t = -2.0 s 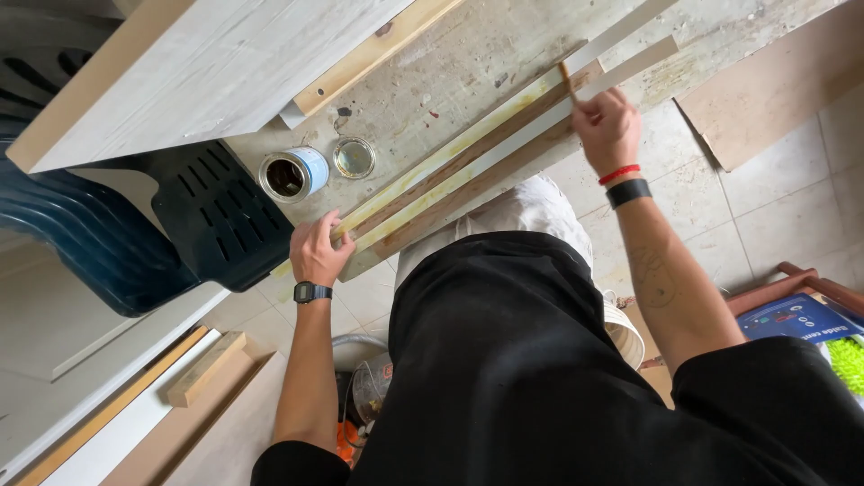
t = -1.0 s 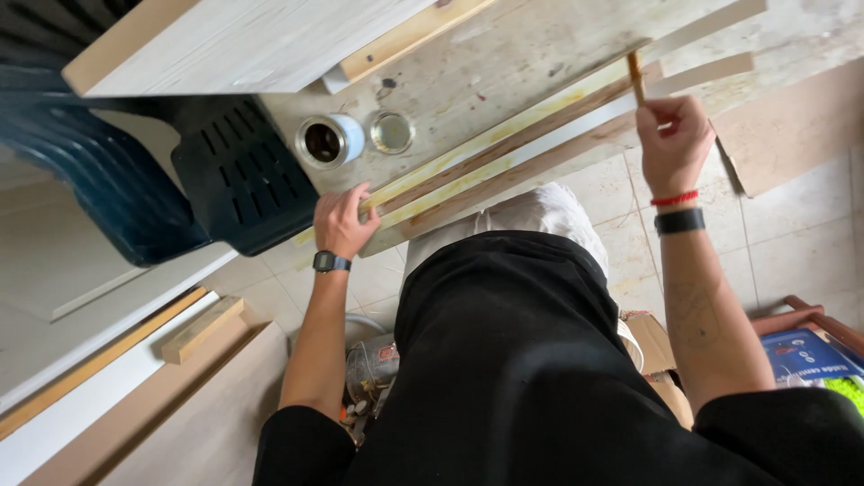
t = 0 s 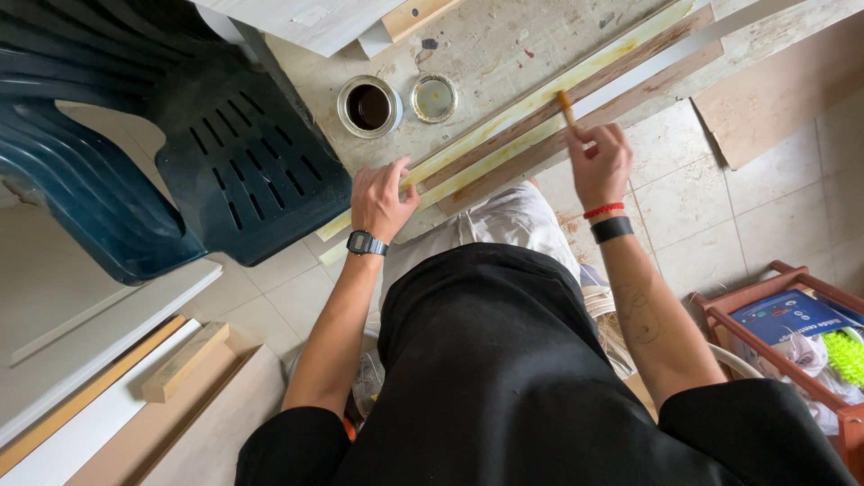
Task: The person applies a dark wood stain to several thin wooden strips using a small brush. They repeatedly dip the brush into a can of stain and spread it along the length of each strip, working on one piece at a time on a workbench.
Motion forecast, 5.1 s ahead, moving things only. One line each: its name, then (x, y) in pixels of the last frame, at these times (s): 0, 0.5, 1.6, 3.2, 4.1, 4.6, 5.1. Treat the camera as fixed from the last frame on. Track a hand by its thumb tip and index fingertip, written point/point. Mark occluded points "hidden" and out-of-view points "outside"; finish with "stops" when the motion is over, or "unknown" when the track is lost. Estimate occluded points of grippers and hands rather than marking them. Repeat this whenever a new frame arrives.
small wooden-handled brush: (568, 113) (549, 121) (363, 108) hidden (514, 139) (519, 138) (506, 150)
long thin pale edging strip: (532, 104) (532, 102) (494, 121) (507, 115) (520, 107) stops
right hand: (575, 132)/(578, 136) (550, 140)/(556, 145) (365, 101)/(371, 101) outside (532, 154)/(532, 152) (534, 155)/(535, 154) (519, 165)/(517, 159)

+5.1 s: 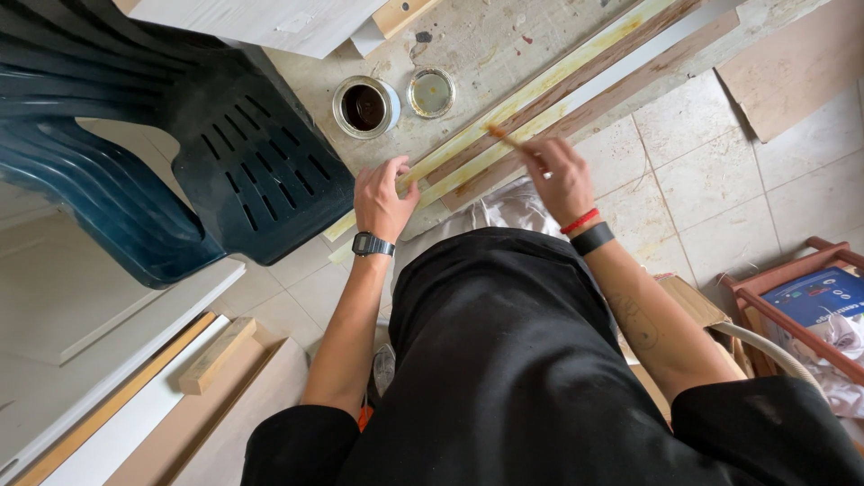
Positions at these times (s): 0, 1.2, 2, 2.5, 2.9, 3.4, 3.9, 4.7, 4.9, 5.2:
small wooden-handled brush: (509, 140) (565, 101) (534, 124) (556, 96) (529, 111) (545, 112) (543, 107) (608, 63) (567, 85) (614, 57)
long thin pale edging strip: (524, 99) (525, 97) (523, 97) (523, 95) (523, 94) (527, 94) (529, 93) (536, 87) stops
right hand: (523, 155)/(521, 149) (577, 112)/(580, 122) (549, 132)/(552, 132) (573, 112)/(571, 114) (545, 126)/(550, 128) (553, 122)/(563, 122) (556, 116)/(567, 128) (624, 77)/(625, 91) (590, 91)/(590, 111) (633, 67)/(629, 84)

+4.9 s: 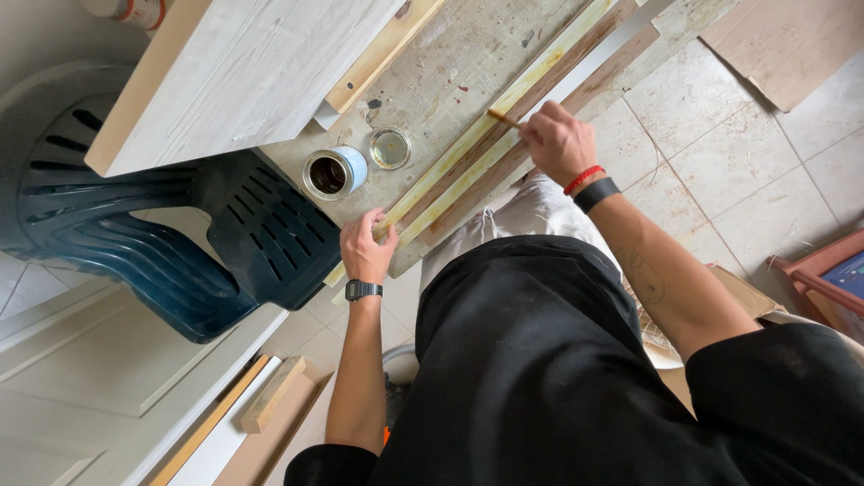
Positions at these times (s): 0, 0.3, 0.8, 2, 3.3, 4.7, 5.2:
small wooden-handled brush: (506, 120) (546, 87) (558, 68) (534, 98) (314, 182) (324, 185) (415, 144)
long thin pale edging strip: (481, 126) (481, 126) (482, 122) (486, 123) (443, 158) (441, 163) (449, 153)
right hand: (528, 122)/(532, 139) (565, 93)/(566, 108) (579, 82)/(583, 95) (545, 119)/(550, 120) (328, 174)/(325, 178) (338, 180)/(343, 172) unknown

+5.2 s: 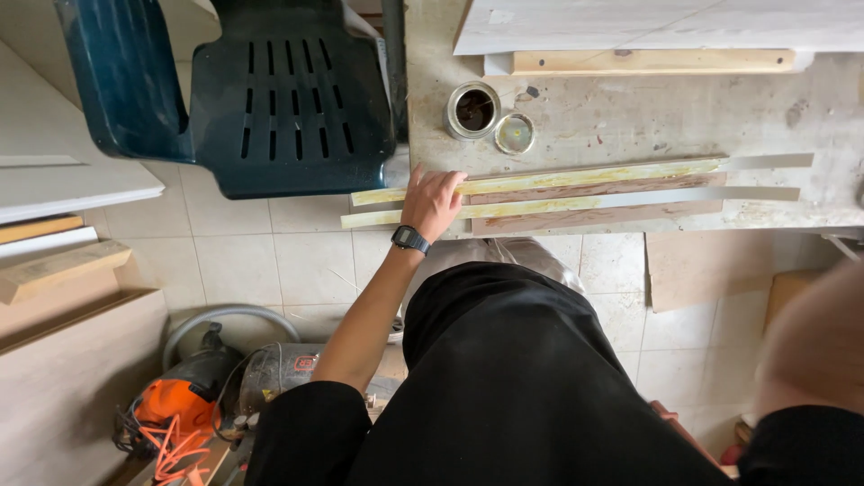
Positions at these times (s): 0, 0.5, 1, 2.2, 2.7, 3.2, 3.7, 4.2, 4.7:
small wooden-handled brush: (587, 150) (662, 179) (727, 204) (645, 191) (651, 189) (640, 192) (621, 194) (618, 191) (633, 187)
long thin pale edging strip: (574, 177) (576, 172) (603, 177) (582, 179) (587, 175) (576, 178) stops

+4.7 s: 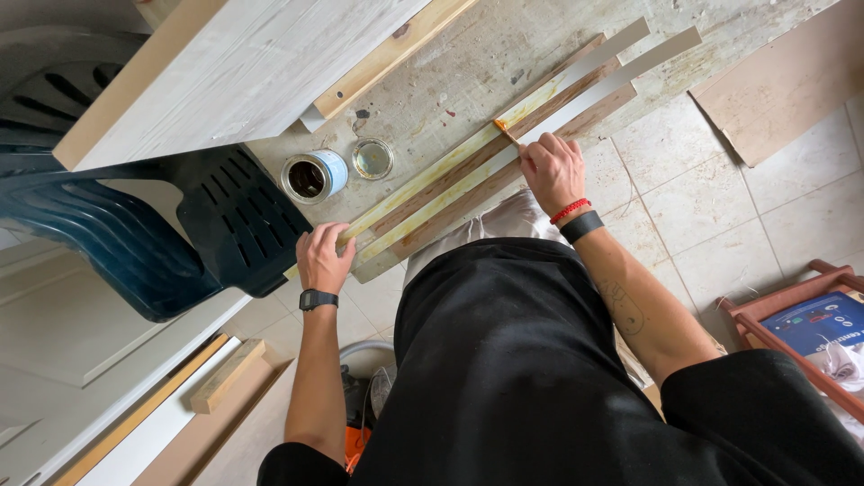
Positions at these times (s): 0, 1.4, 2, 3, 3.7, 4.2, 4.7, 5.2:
small wooden-handled brush: (509, 134) (566, 93) (570, 90) (573, 87) (581, 91) (564, 102) (559, 95) (552, 119)
right hand: (521, 150)/(531, 163) (580, 114)/(583, 125) (588, 107)/(590, 117) (583, 106)/(586, 118) (589, 105)/(591, 120) (572, 127)/(573, 125) (571, 121)/(571, 120) (561, 133)/(559, 133)

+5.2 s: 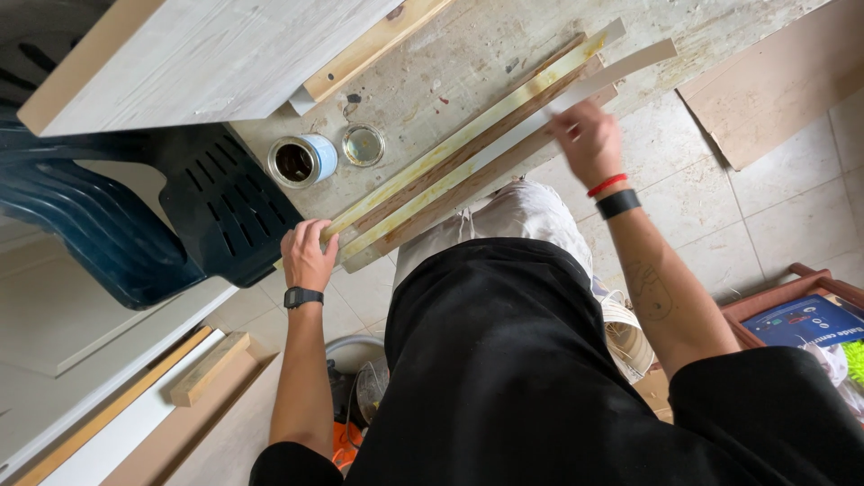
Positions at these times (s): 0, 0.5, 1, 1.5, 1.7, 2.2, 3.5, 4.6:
small wooden-handled brush: (545, 108) (540, 96) (472, 151) (490, 144) (497, 134) (498, 133) (501, 134) (252, 154)
long thin pale edging strip: (448, 146) (442, 150) (434, 156) (411, 164) (407, 164) (406, 168) (375, 187) (291, 240)
left hand: (335, 236)/(328, 224) (334, 236)/(326, 223) (330, 238)/(321, 225) (308, 247)/(296, 236) (299, 256)/(290, 244) (291, 261)/(283, 251) (248, 249)/(240, 241) (239, 279)/(239, 266)
right hand: (554, 123)/(553, 123) (545, 118)/(550, 120) (485, 165)/(488, 163) (507, 154)/(507, 149) (514, 147)/(511, 144) (515, 146)/(514, 142) (517, 141)/(517, 136) (260, 142)/(257, 139)

